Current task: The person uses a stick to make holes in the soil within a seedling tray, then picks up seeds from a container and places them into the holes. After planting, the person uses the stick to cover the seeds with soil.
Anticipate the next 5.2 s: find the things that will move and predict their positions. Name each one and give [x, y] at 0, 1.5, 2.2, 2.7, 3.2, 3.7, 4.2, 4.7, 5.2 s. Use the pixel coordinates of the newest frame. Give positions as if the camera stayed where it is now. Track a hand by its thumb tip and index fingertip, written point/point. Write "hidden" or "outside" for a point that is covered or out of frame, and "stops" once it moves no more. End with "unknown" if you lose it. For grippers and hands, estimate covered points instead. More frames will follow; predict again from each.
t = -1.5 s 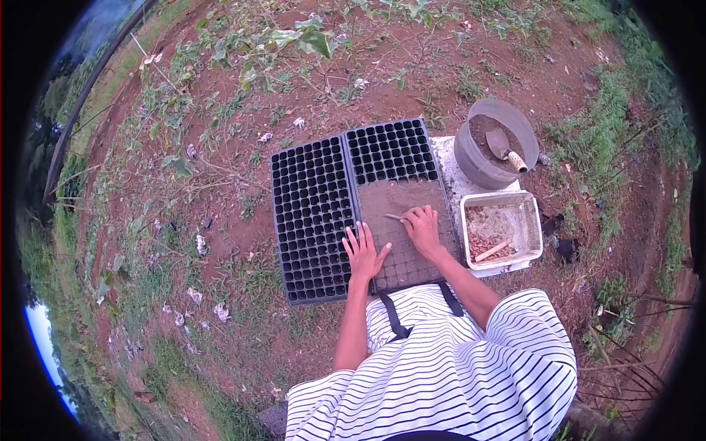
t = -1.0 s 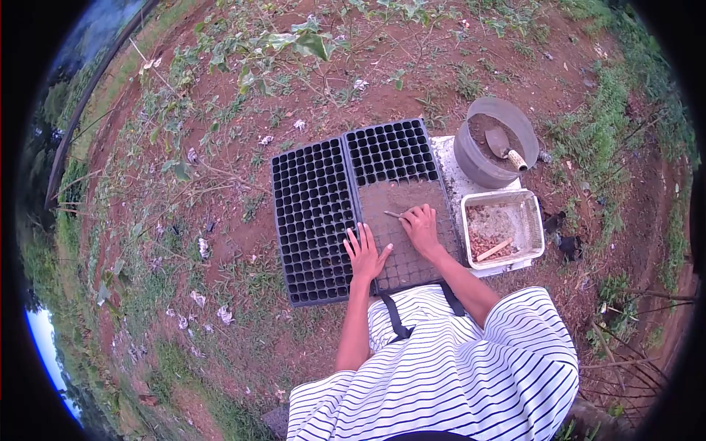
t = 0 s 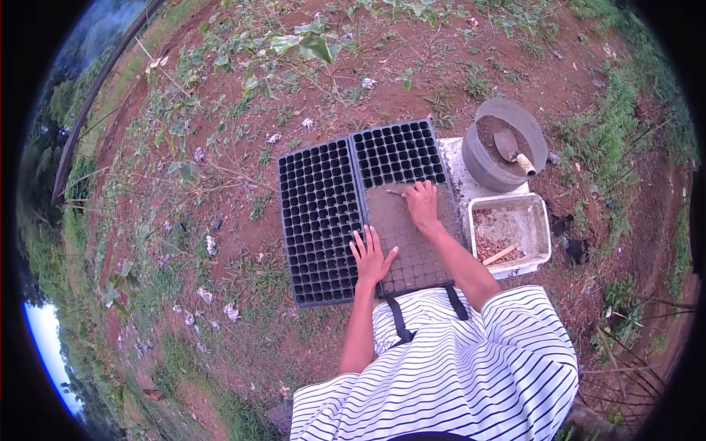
thin gray-brown stick: [400, 194] [389, 215] [410, 179] [419, 181] [417, 181] [415, 181] stops
right hand: [406, 194]/[407, 193] [391, 217]/[395, 215] [417, 177]/[419, 176] [423, 180]/[423, 175] [422, 182]/[420, 179] [418, 178]/[421, 177] [415, 176]/[415, 175] [416, 173]/[418, 175] [415, 178]/[416, 176]

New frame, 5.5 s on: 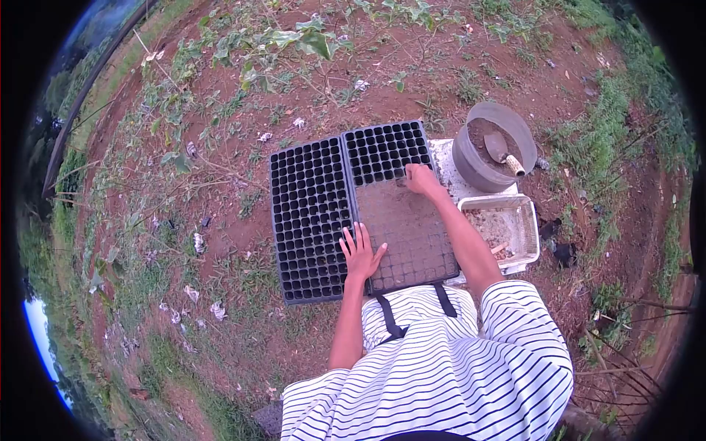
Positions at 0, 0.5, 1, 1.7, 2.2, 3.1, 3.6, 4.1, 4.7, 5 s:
thin gray-brown stick: [405, 180] [405, 168] [404, 174] [406, 182] [387, 204] [407, 189] [408, 178] [410, 181] [405, 223] [406, 226]
right hand: [409, 177]/[409, 176] [406, 168]/[410, 168] [406, 174]/[406, 173] [410, 179]/[409, 179] [385, 208]/[389, 206] [404, 191]/[408, 192] [413, 178]/[411, 176] [414, 180]/[413, 179] [414, 226]/[411, 221] [480, 221]/[481, 211]

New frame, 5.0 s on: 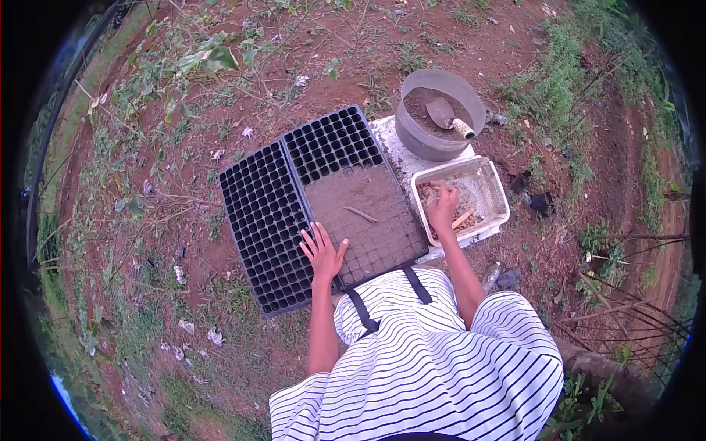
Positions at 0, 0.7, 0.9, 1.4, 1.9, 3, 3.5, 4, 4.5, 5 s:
small pale seed: hidden hidden hidden [418, 191] [419, 191] [363, 246] [361, 245] [365, 244] [366, 242] [368, 235]
left hand: [347, 241]/[317, 224] [339, 251]/[307, 237] [332, 253]/[298, 240] unknown
right hand: [438, 193]/[436, 183] [425, 195]/[428, 190] [423, 189]/[427, 186] [416, 192]/[420, 190] [417, 194]/[418, 193] [366, 246]/[361, 243] [365, 246]/[363, 245] [370, 243]/[368, 241] [369, 243]/[367, 242] [369, 234]/[368, 238]

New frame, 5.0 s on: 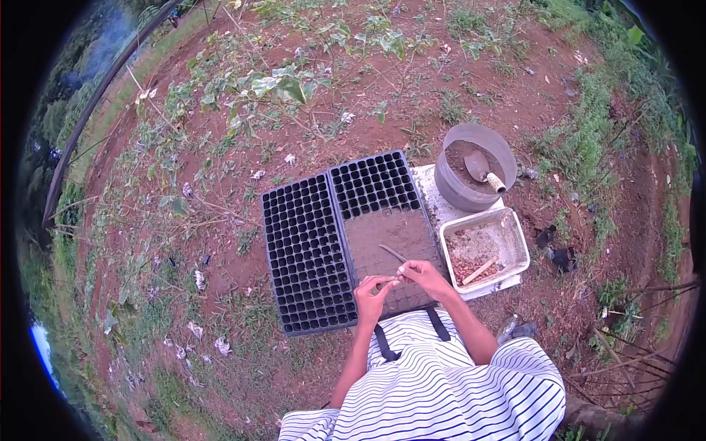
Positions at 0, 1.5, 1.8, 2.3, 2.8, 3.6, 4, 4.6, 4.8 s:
thin gray-brown stick: [394, 252] [394, 252] [394, 252] [394, 252] [394, 252] [398, 239] [415, 219] [394, 218] [394, 229]
small pale seed: [399, 272] [384, 210] [384, 211] hidden hidden hidden hidden hidden hidden
right hand: [400, 271]/[399, 275] [387, 209]/[388, 208] [388, 210]/[388, 211] [387, 212]/[385, 209] [388, 214]/[388, 210] [401, 246]/[404, 242] [416, 221]/[418, 220] [397, 222]/[397, 221] [400, 229]/[399, 227]

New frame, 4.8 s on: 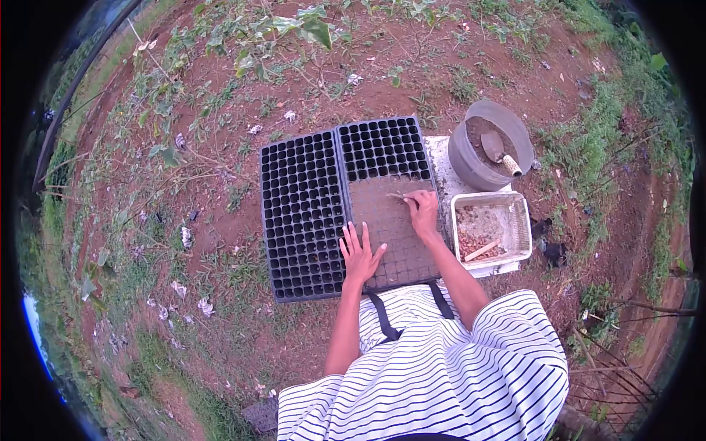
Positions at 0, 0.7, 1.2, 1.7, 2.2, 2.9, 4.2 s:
thin gray-brown stick: [402, 197] [397, 185] [392, 170] [411, 172] [413, 171] [413, 171] [406, 177]
right hand: [409, 198]/[409, 195] [405, 185]/[403, 184] [399, 169]/[399, 168] [415, 175]/[415, 171] [418, 172]/[418, 167] [414, 168]/[417, 169] [410, 174]/[412, 176]

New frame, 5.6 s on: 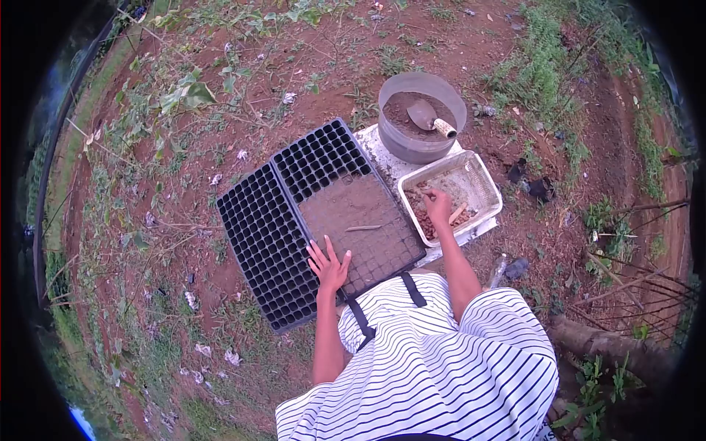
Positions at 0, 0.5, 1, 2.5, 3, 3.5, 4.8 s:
small pale seed: hidden [416, 197] [410, 194] [360, 255] stops
right hand: [425, 196]/[426, 191] [415, 197]/[418, 195] [409, 198]/[411, 196] [361, 256]/[364, 253] stops

